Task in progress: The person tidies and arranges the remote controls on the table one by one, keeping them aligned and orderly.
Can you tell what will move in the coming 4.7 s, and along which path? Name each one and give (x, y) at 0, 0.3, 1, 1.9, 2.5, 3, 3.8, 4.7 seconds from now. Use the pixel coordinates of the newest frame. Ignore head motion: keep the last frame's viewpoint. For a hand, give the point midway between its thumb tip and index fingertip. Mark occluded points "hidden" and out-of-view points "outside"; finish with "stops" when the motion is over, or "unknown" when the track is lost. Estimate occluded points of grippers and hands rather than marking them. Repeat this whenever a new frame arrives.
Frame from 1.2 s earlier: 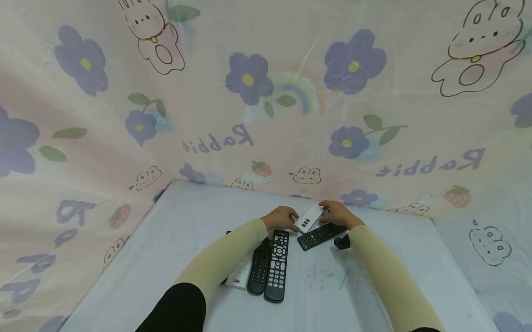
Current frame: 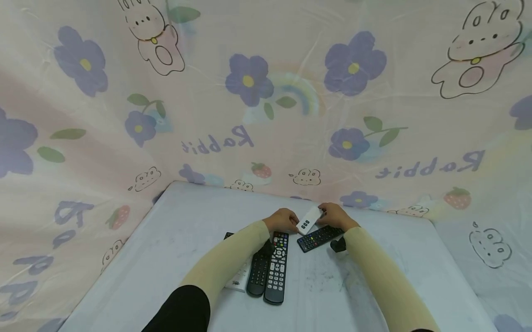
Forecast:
small white remote control: (309, 220) (309, 220) (309, 217) (308, 218) (311, 225) (311, 233) (303, 261) (298, 273)
left hand: (301, 229) (301, 229) (300, 224) (300, 225) (298, 221) (299, 223) (302, 244) (300, 256)
right hand: (320, 217) (321, 216) (320, 212) (320, 217) (326, 234) (323, 246) (308, 274) (301, 286)

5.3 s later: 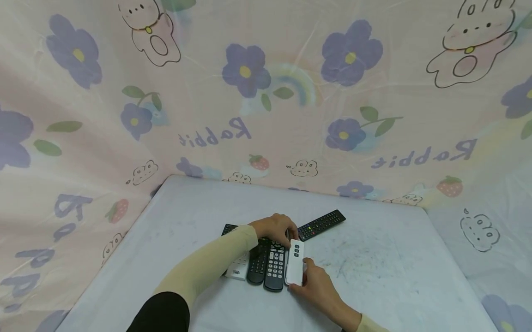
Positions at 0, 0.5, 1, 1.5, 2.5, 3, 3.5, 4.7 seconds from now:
left hand: (297, 247) (298, 235) (294, 216) (296, 221) (313, 225) (315, 229) stops
right hand: (298, 276) (300, 273) (323, 253) (341, 238) (341, 219) (339, 218) (339, 218) (344, 213)

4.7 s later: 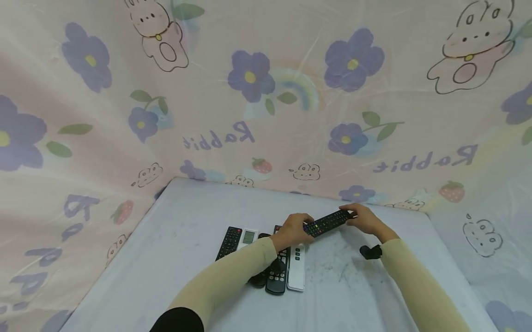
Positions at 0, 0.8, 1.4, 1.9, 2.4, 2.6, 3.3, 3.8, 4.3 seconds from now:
slim black remote control with colored buttons: (327, 222) (320, 228) (313, 223) (318, 223) (318, 231) (318, 235) (319, 252) (317, 258) (316, 261)
left hand: (318, 232) (305, 234) (293, 223) (293, 215) (296, 214) (299, 215) (308, 227) (312, 233) (313, 237)
right hand: (346, 216) (342, 225) (339, 226) (342, 231) (336, 248) (334, 254) (327, 271) (322, 278) (320, 281)

